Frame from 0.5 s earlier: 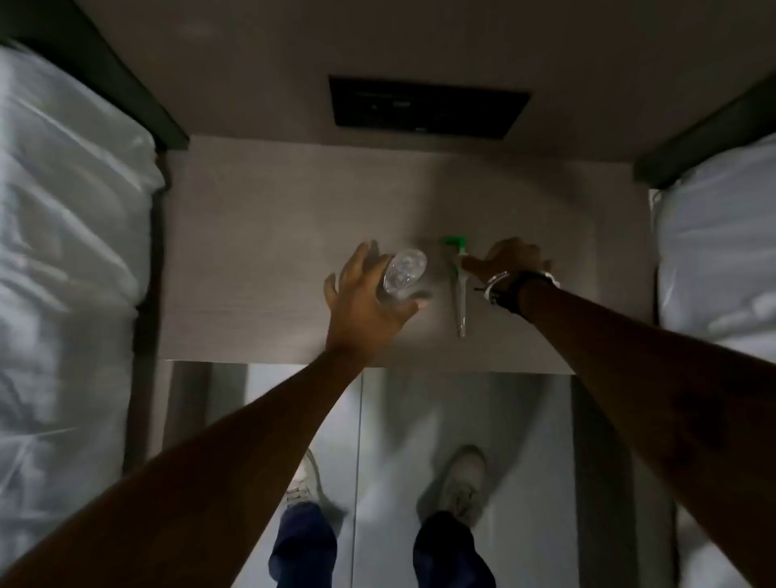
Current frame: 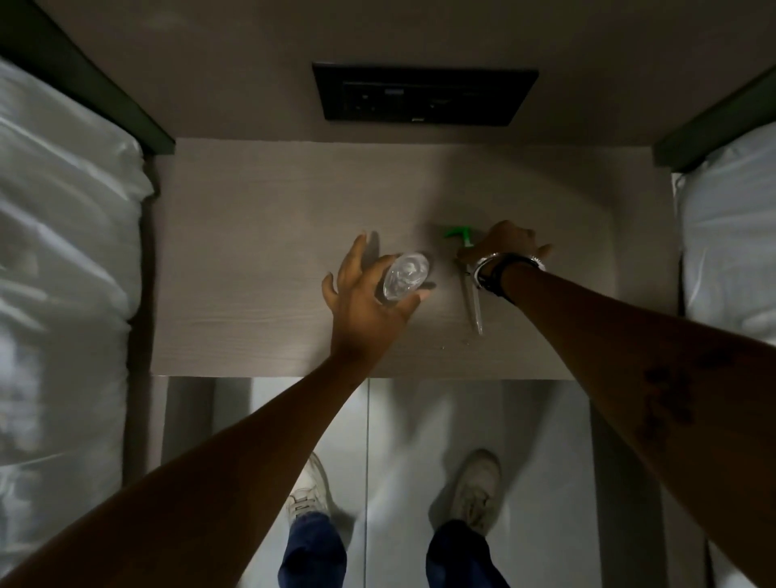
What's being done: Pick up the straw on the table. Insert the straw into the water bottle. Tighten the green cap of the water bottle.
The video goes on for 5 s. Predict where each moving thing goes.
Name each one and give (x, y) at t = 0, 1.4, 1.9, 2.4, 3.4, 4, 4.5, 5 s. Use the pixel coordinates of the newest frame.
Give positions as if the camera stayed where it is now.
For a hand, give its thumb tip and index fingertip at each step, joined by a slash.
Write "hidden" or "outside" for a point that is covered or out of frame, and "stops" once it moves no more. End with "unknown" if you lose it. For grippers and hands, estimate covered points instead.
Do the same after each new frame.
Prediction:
green pump cap with clear straw: (464, 242) (404, 262) (402, 262) (414, 260) (412, 261) (417, 265) (420, 265) (409, 269)
small clear plastic bottle: (405, 278) (401, 279) (396, 278) (396, 277) (398, 280) (395, 282) stops
left hand: (428, 293)/(399, 262) (413, 296)/(408, 260) (405, 294)/(398, 270) (404, 295)/(408, 258) (412, 296)/(408, 262) stops
right hand: (464, 253)/(484, 251) (397, 277)/(410, 257) (386, 283)/(409, 240) (383, 279)/(421, 239) (397, 283)/(404, 254) (403, 289)/(416, 259) (405, 280)/(410, 249) (381, 283)/(412, 258)

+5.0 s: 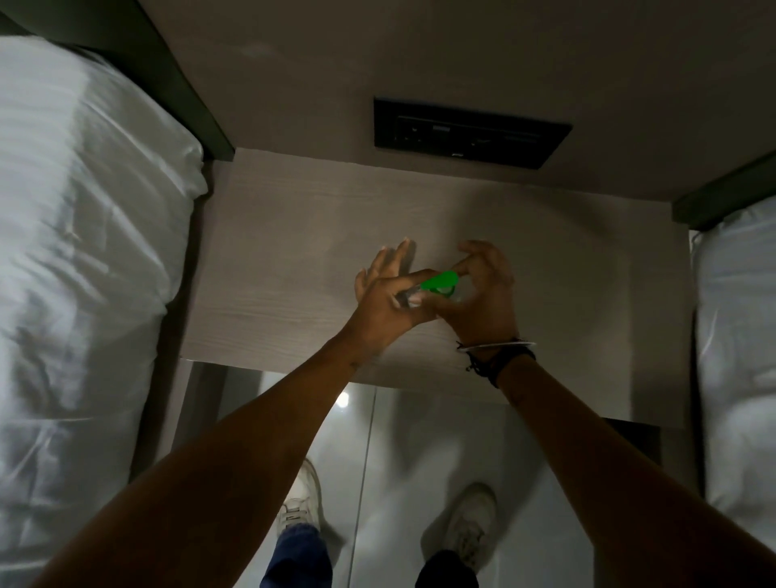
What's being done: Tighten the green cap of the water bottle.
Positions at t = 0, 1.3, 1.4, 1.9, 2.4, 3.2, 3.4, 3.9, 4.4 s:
left hand: (440, 308)/(436, 283) (441, 303)/(443, 270) stops
right hand: (414, 293)/(445, 274) (413, 295)/(442, 259) (424, 295)/(435, 267) (426, 294)/(441, 276) (432, 292)/(437, 268) (433, 291)/(437, 262) (434, 291)/(438, 260) (466, 287)/(462, 270) (443, 281)/(453, 288)

